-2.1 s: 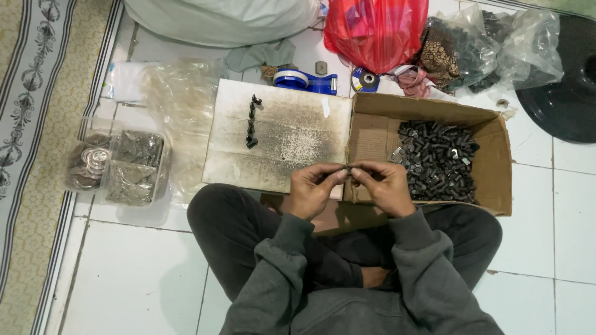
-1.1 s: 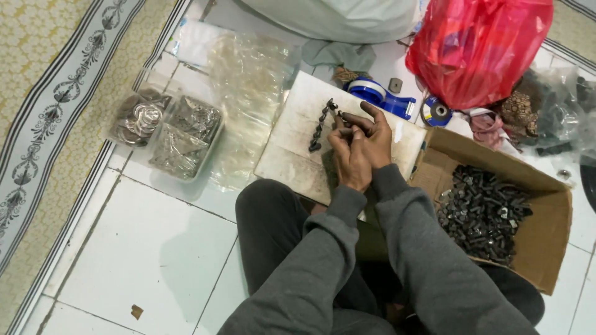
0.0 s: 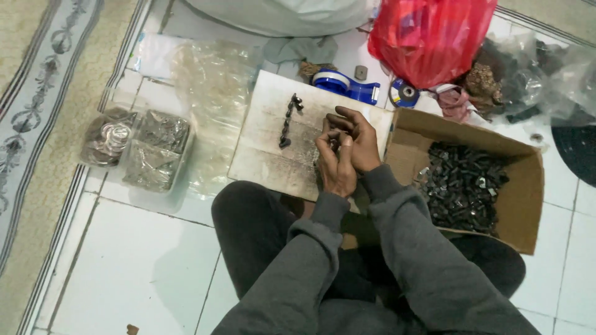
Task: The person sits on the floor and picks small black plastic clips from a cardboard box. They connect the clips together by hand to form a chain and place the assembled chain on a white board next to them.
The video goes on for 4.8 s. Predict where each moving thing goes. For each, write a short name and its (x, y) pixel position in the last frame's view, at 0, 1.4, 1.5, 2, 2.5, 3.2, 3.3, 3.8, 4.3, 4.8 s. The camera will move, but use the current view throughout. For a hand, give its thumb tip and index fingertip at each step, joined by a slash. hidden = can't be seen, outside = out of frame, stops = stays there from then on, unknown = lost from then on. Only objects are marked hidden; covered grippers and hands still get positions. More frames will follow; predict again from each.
small black plastic clip: hidden hidden hidden (413, 180) (410, 180) (402, 190) (403, 189) (406, 193) (403, 197) (402, 204)
left hand: (348, 138)/(338, 133) (417, 168)/(414, 162) (404, 163)/(402, 153) (408, 163)/(406, 157) (383, 186)/(381, 170) (374, 179)/(368, 170) (376, 180)/(370, 173) (393, 191)/(385, 180) (393, 197)/(385, 187) (395, 206)/(389, 196)
right hand: (334, 130)/(337, 107) (435, 182)/(435, 178) (426, 182)/(425, 178) (404, 185)/(408, 180) (395, 181)/(402, 171) (401, 188)/(399, 180) (400, 191)/(402, 179) (399, 193)/(408, 187) (396, 198)/(403, 193) (395, 209)/(397, 205)

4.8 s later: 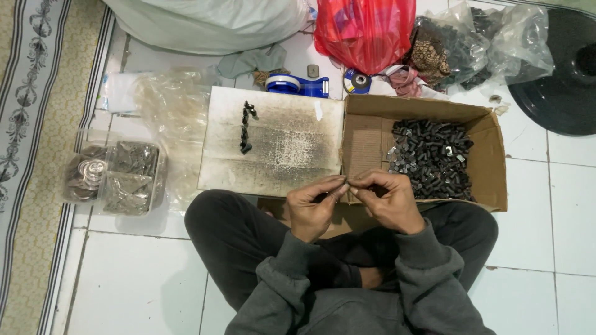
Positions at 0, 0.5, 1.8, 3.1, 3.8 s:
small black plastic clip: (346, 182) (342, 176) (255, 122) stops
left hand: (349, 187)/(341, 179) (336, 180)/(330, 170) (268, 144)/(257, 132) (389, 174)/(386, 175) (394, 171)/(393, 166)
right hand: (351, 190)/(351, 186) (347, 183)/(347, 172) (279, 129)/(276, 125) (424, 152)/(426, 147) (414, 159)/(413, 155)

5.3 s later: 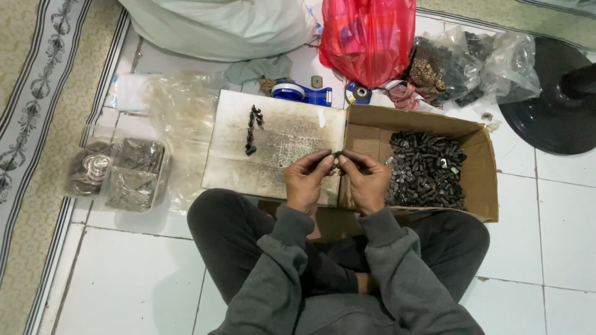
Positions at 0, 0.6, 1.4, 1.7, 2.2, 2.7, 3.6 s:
small black plastic clip: (337, 156) (341, 160) (349, 164) (349, 166) (350, 166) (293, 147) (266, 129)
left hand: (331, 157)/(328, 151) (338, 161)/(334, 154) (345, 165)/(341, 158) (346, 167)/(343, 160) (344, 164)/(341, 155) (292, 156)/(279, 145) (275, 146)/(276, 145)
right hand: (339, 156)/(345, 149) (345, 162)/(350, 156) (352, 166)/(356, 162) (351, 168)/(354, 164) (356, 168)/(355, 158) (296, 148)/(298, 143) (278, 146)/(280, 137)

